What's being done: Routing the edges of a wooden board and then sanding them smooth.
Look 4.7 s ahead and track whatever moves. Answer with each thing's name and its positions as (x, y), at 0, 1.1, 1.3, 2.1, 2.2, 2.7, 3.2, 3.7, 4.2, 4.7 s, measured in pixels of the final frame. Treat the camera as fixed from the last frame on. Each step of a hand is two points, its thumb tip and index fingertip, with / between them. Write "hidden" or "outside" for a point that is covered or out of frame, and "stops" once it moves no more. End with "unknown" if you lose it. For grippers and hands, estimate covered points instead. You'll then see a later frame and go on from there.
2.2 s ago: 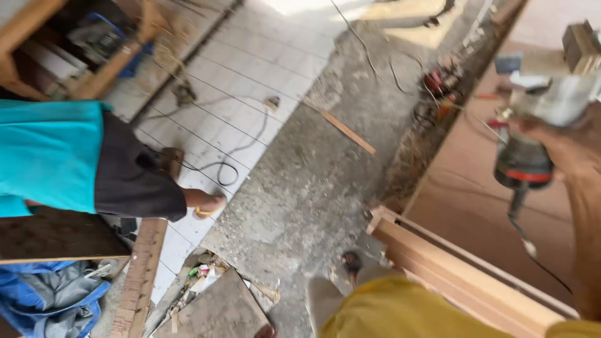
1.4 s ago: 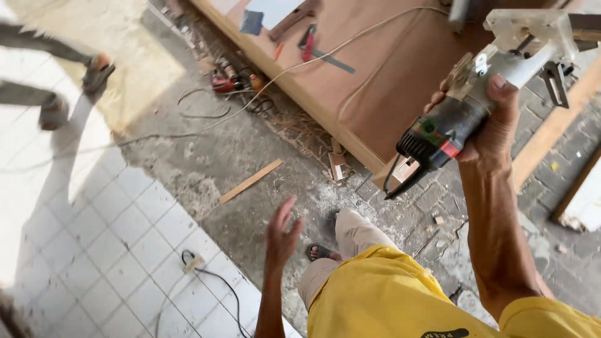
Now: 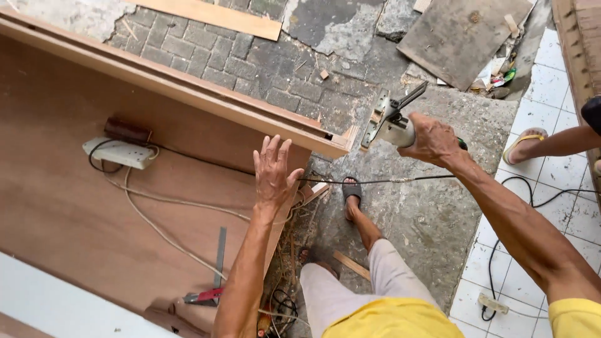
handheld trim router with black cord: (406, 132) (391, 128) (391, 128) (386, 141) (385, 143) (383, 150) (382, 157) (393, 168) (418, 234) (397, 273)
left hand: (301, 168)/(290, 138) (300, 135)/(294, 114) (298, 135)/(294, 114) (298, 134)/(294, 114) (298, 135)/(294, 114) (300, 134)/(294, 114) (300, 134)/(294, 114) (300, 135)/(294, 110) (378, 264)/(382, 261) (334, 281)/(346, 280)
right hand: (398, 148)/(411, 123) (384, 142)/(395, 119) (384, 142)/(392, 120) (380, 153)/(388, 131) (379, 155)/(387, 132) (378, 161)/(384, 138) (374, 170)/(380, 147) (380, 184)/(394, 164) (396, 219)/(412, 214) (384, 257)/(396, 248)

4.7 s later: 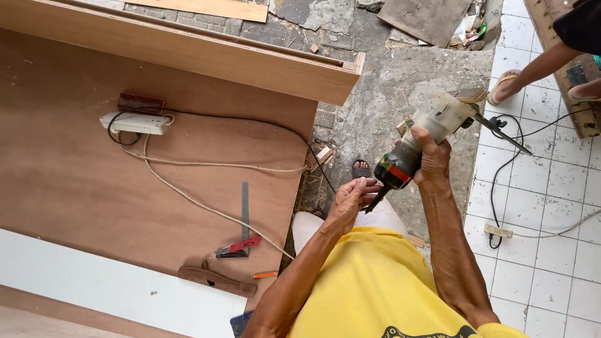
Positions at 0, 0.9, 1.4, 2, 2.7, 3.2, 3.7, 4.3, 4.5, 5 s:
handheld trim router with black cord: (423, 141) (420, 126) (422, 99) (458, 150) (438, 118) (390, 93) (375, 219) (410, 252) (411, 273) (455, 318)
white power strip with red switches: (134, 123) (134, 123) (134, 123) (140, 122) (172, 182) outside outside outside (473, 320) (473, 320)
left hand: (365, 177)/(375, 179) (380, 171)/(383, 171) (391, 182)/(393, 186) (20, 262)/(23, 266) outside unknown
right hand: (410, 125)/(417, 125) (411, 122)/(411, 116) (410, 94)/(409, 87) (440, 152)/(445, 137) (423, 127)/(422, 107) (389, 116)/(373, 97) (401, 246)/(377, 241) (444, 278)/(413, 274) (447, 295)/(417, 297) (486, 325)/(466, 328)

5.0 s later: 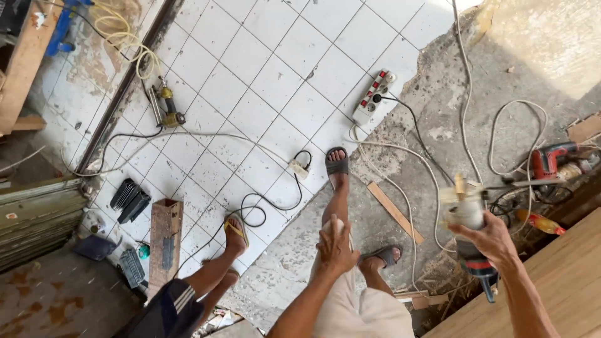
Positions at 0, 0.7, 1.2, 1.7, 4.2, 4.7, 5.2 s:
handheld trim router with black cord: (470, 230) (329, 103) (332, 103) (332, 103) hidden hidden hidden
left hand: (357, 251)/(348, 224) (328, 198)/(321, 185) (330, 217)/(329, 210) (411, 215)/(406, 206) outside outside outside
right hand: (453, 228)/(464, 214) (319, 102)/(329, 96) (355, 188)/(357, 181) outside unknown

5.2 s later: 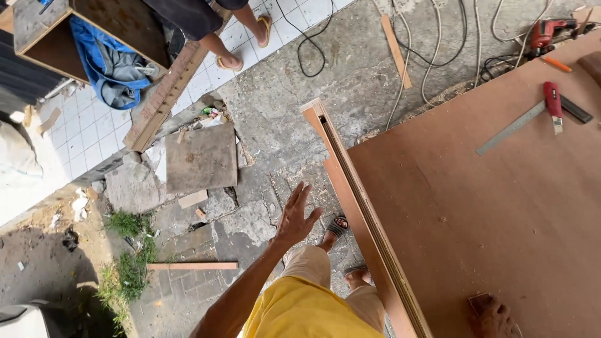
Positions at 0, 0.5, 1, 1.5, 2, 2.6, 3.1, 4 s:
dark brown sanding block: (485, 312) (484, 268) (340, 106) (354, 104) (334, 102) (336, 113) (332, 112) (339, 90)
left hand: (322, 208)/(310, 185) (330, 180)/(326, 167) (352, 177)/(357, 157) (343, 180)/(347, 158) (340, 175)/(341, 153) (340, 182)/(343, 154) (339, 184)/(342, 157) (346, 183)/(345, 157)
right hand: (463, 301)/(494, 298) (470, 242)/(505, 244) (308, 107)/(305, 88) (319, 107)/(311, 94) (301, 95)/(305, 94) (298, 107)/(307, 108) (296, 106)/(304, 109) (300, 92)/(308, 88)

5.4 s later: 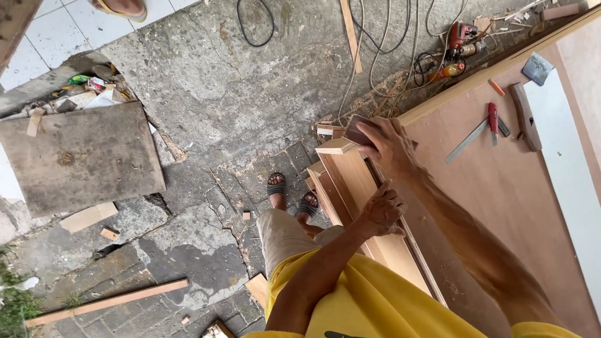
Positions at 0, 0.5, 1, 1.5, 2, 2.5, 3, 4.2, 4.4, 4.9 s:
dark brown sanding block: (379, 135) (465, 180) (404, 320) outside outside outside outside outside outside outside
left hand: (403, 235)/(401, 210) (387, 235)/(399, 211) (374, 141)/(357, 129) (340, 139)/(334, 136) (420, 224)/(425, 205) outside outside outside outside outside
right hand: (359, 153)/(356, 127) (449, 180)/(465, 164) (421, 311)/(415, 300) outside outside outside outside outside outside outside

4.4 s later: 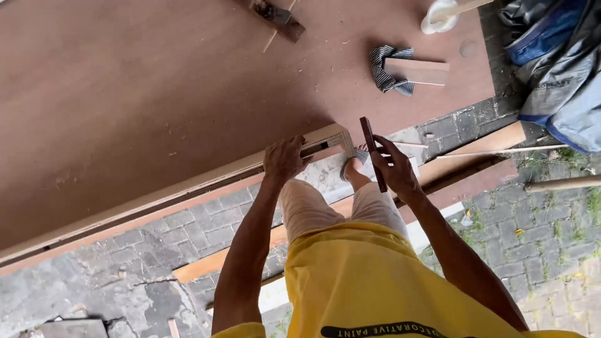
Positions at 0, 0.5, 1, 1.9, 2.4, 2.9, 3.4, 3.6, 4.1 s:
dark brown sanding block: (374, 155) (365, 163) (357, 144) (359, 149) (364, 157) (373, 148) (379, 142) (354, 138) (373, 133)
left hand: (309, 160)/(301, 145) (313, 162)/(303, 148) (312, 165)/(303, 151) (314, 163)/(303, 148) (313, 164)/(303, 149) (318, 159)/(302, 137) (263, 155)/(250, 163) stops
right hand: (372, 155)/(375, 138) (360, 150)/(357, 148) (353, 134)/(353, 139) (353, 136)/(355, 147) (358, 148)/(358, 153) (371, 138)/(367, 128) (385, 151)/(370, 146) (366, 146)/(351, 141) (386, 138)/(367, 136)

